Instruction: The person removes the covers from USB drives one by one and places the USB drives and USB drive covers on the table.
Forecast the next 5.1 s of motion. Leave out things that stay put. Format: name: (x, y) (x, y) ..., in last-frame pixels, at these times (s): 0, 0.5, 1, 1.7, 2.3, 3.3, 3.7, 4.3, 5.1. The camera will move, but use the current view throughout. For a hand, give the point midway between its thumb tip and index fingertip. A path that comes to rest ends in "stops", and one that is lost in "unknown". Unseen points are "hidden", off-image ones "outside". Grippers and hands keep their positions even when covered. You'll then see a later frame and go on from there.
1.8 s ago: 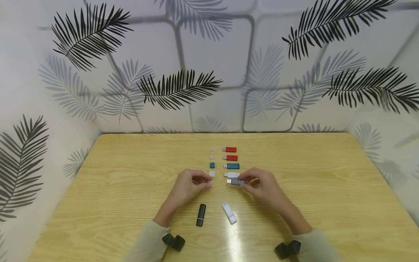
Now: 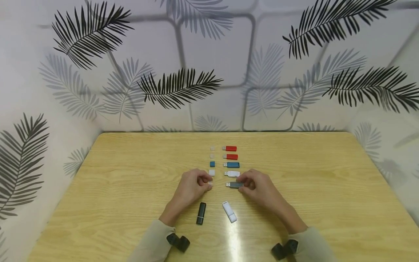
white USB drive: (227, 209) (227, 209) (227, 209) (227, 209) (227, 208) (229, 198) (229, 191) (231, 184) (232, 185)
white USB cap: (232, 218) (232, 218) (232, 218) (232, 218) (231, 215) (238, 201) (240, 190) (237, 177) (230, 175)
left hand: (213, 179) (213, 178) (208, 174) (205, 182) (207, 187) (224, 191) (226, 186) (227, 181) (228, 177)
right hand: (237, 182) (237, 182) (238, 180) (234, 189) (227, 206) (234, 196) (234, 188) (236, 173) (234, 176)

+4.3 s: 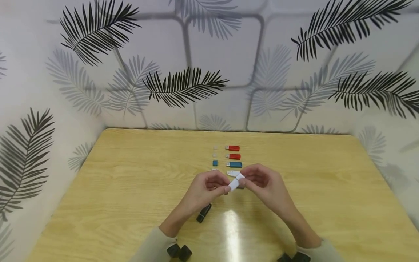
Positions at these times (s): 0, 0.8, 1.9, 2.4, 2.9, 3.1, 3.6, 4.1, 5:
white USB drive: (234, 185) (235, 185) (238, 185) (240, 185) (240, 186) (240, 187) (240, 188) stops
white USB cap: (240, 178) (233, 175) (227, 182) (228, 184) (228, 185) (228, 187) stops
right hand: (239, 174) (237, 177) (236, 182) (236, 183) (236, 183) (237, 184) (237, 185) stops

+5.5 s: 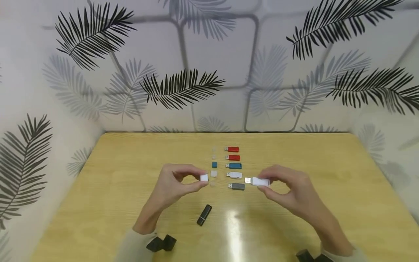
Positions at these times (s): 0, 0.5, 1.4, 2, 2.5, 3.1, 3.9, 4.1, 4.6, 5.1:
white USB drive: (260, 182) (254, 181) (245, 185) (245, 187) (242, 191) (241, 196) stops
white USB cap: (204, 178) (215, 178) (215, 182) (212, 185) (214, 190) stops
left hand: (210, 175) (217, 176) (217, 179) (215, 182) (216, 186) (216, 189) (215, 188) stops
right hand: (253, 180) (251, 179) (242, 182) (243, 184) (241, 188) (239, 193) (239, 193) (239, 193) (240, 193) (240, 189)

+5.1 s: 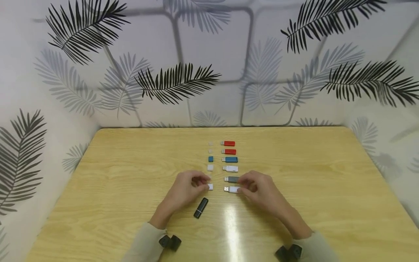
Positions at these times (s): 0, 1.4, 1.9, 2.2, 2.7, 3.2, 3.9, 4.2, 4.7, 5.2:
black USB drive: (203, 205) (206, 206) (211, 200) (215, 198) (223, 192) (227, 185) (229, 187) (230, 188) (230, 190) (246, 184)
black USB cap: (197, 214) (196, 209) (200, 202) (204, 199) (212, 191) (215, 184) (217, 186) (217, 187) (217, 189) (198, 178)
left hand: (210, 180) (205, 202) (209, 197) (212, 193) (217, 188) (220, 182) (222, 183) (222, 184) (221, 186) (208, 178)
right hand: (236, 183) (221, 188) (216, 194) (219, 194) (226, 189) (229, 183) (229, 184) (230, 186) (232, 187) (244, 182)

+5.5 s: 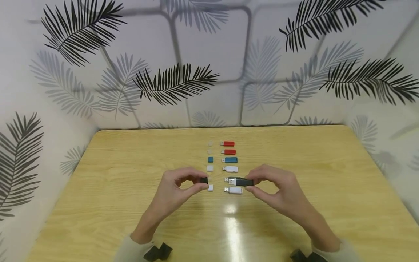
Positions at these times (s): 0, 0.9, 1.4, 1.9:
black USB drive: (244, 182) (238, 186) (237, 196) hidden
black USB cap: (204, 180) (209, 187) (210, 196) hidden
left hand: (208, 179) (212, 185) (213, 192) unknown
right hand: (245, 181) (238, 184) (236, 193) unknown

